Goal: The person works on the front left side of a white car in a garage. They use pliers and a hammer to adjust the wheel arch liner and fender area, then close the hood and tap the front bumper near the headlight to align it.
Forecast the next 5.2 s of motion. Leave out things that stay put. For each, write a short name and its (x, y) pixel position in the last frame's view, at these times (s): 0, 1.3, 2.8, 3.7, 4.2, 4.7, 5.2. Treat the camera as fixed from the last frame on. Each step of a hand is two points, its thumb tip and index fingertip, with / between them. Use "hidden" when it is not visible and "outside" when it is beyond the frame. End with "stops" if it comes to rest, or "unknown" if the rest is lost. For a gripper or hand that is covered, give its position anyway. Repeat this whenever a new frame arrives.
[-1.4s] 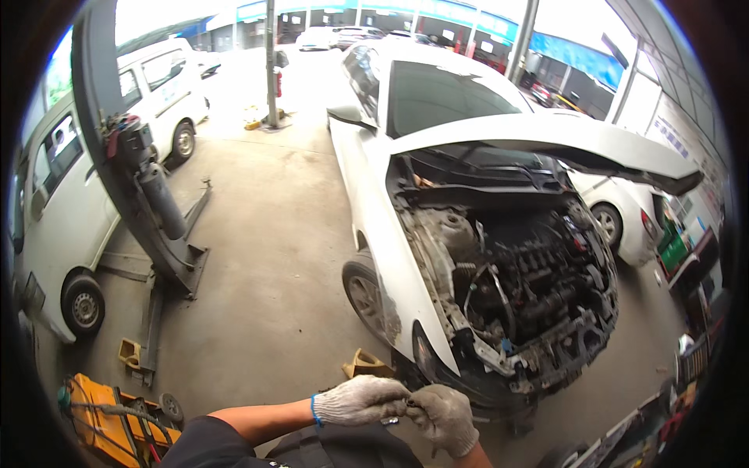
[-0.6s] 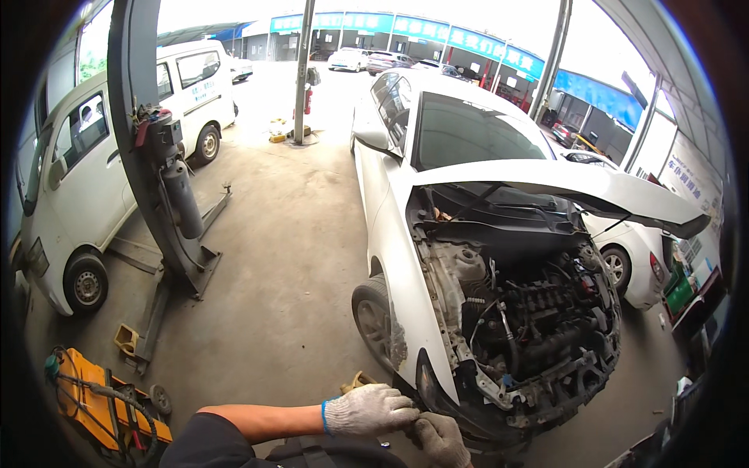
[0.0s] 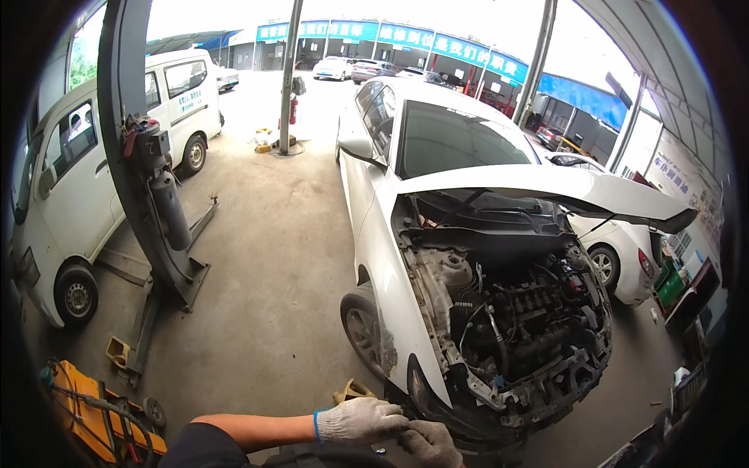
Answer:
small metal clip: hidden hidden hidden (299, 414) (311, 371) (348, 376) (348, 380)
left hand: (393, 436)/(403, 424) (387, 444)/(392, 434) (303, 422)/(298, 430) (303, 409)/(296, 420) (314, 368)/(307, 374) (349, 374)/(342, 377) (351, 379)/(347, 383)
right hand: (403, 434)/(400, 439) (396, 438)/(395, 440) (300, 429)/(309, 420) (299, 418)/(306, 418) (310, 373)/(312, 375) (346, 377)/(345, 379) (345, 382)/(351, 383)

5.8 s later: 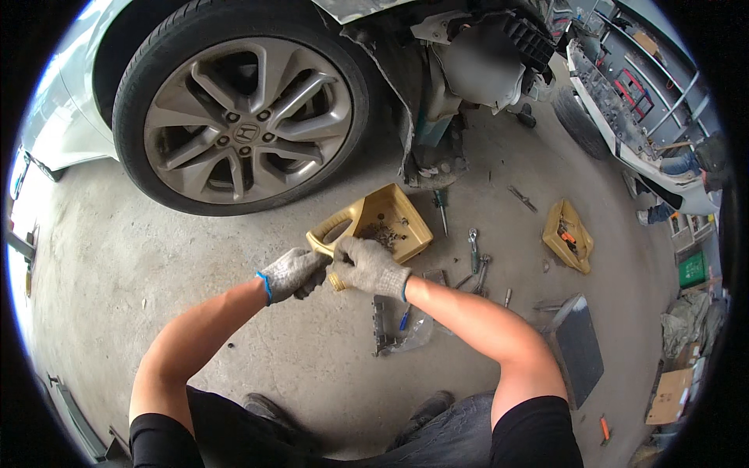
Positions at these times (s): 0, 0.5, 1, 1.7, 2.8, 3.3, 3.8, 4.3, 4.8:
steel body hammer: (481, 278) (481, 278) (481, 278) (481, 336) (483, 308) (478, 314) (475, 298) (461, 293) (460, 292)
left hand: (328, 254)/(321, 274) (300, 305)/(283, 313) (309, 312)/(303, 313) (423, 284)/(424, 278) (427, 293)/(428, 278) (430, 291)/(430, 272) (429, 284)/(424, 276) (430, 287)/(431, 274) (429, 287)/(432, 273)
right hand: (335, 268)/(340, 259) (391, 285)/(396, 285) (487, 285)/(488, 276) (487, 347)/(489, 348) (471, 326)/(465, 335) (463, 335)/(458, 342) (461, 313)/(453, 325) (455, 306)/(454, 316) (453, 306)/(452, 317)

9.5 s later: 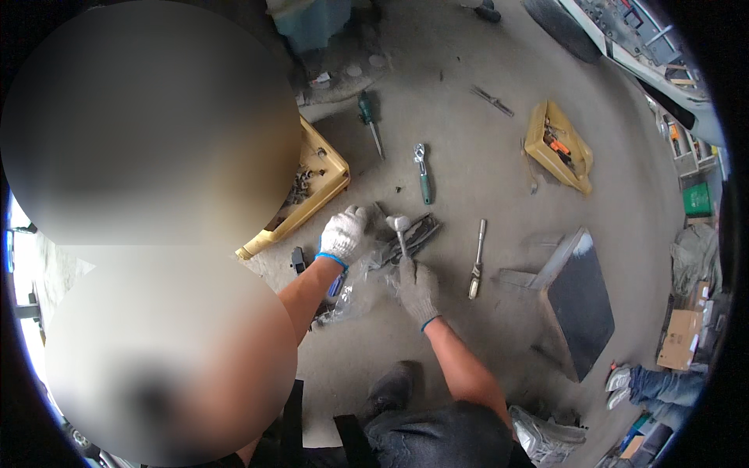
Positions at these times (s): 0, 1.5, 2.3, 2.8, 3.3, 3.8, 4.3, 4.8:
small metal clip: hidden hidden hidden hidden hidden (23, 206) (53, 315) (49, 331)
steel body hammer: (403, 245) (386, 387) stops
blue-handled screwdriver: (337, 283) (337, 283) (337, 283) (337, 283) (337, 283) (255, 319) hidden hidden
left hand: (370, 238)/(362, 216) (26, 211)/(46, 179) unknown

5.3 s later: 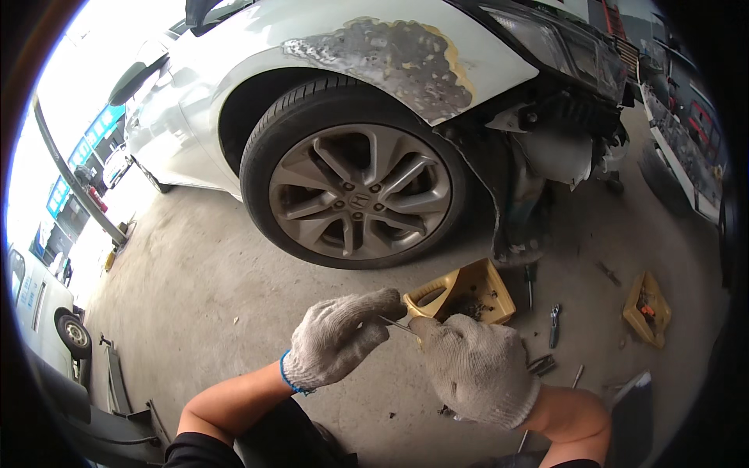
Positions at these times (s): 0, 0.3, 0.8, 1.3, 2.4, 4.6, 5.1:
small metal clip: (382, 317) (386, 316) (389, 330) (397, 345) (397, 326) (394, 325) (380, 315)
blue-handled screwdriver: (407, 329) (413, 328) (414, 336) (422, 345) (426, 325) (411, 329) (405, 325)
left hand: (387, 334)/(392, 293) (389, 332)/(396, 301) (406, 349)/(408, 322) (408, 363)/(416, 342) (387, 313)/(393, 354) (393, 300)/(398, 330) (366, 281)/(386, 338)
right hand: (434, 352)/(420, 322) (433, 346)/(424, 325) (436, 351)/(429, 332) (443, 351)/(428, 343) (457, 338)/(450, 323) (439, 350)/(425, 323) (441, 352)/(431, 332)

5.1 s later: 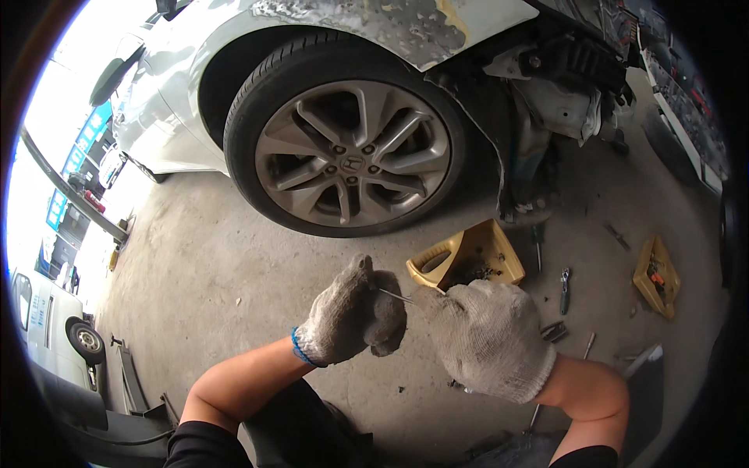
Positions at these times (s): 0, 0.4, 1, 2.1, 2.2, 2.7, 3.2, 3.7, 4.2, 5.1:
small metal clip: (376, 288) (368, 300) (370, 296) (378, 282) (378, 278) (384, 271) (383, 266) (388, 271) (387, 268) (404, 277)
blue-handled screwdriver: (404, 300) (397, 311) (395, 305) (400, 293) (401, 289) (410, 284) (410, 281) (412, 284) stops
left hand: (357, 250)/(384, 314) (353, 257)/(375, 324) (377, 267)/(388, 313) (376, 288)/(388, 271) (355, 274)/(383, 270) (350, 264)/(391, 256) (378, 266)/(393, 252) (393, 293)/(397, 253) (363, 258)/(398, 240) (395, 273)/(407, 263)
right hand: (448, 327)/(435, 306) (441, 332)/(424, 305) (436, 332)/(419, 294) (442, 316)/(424, 283) (440, 314)/(422, 281) (447, 312)/(432, 272) (449, 313)/(436, 275) (449, 316)/(438, 277) (446, 306)/(432, 270) (443, 324)/(421, 288)

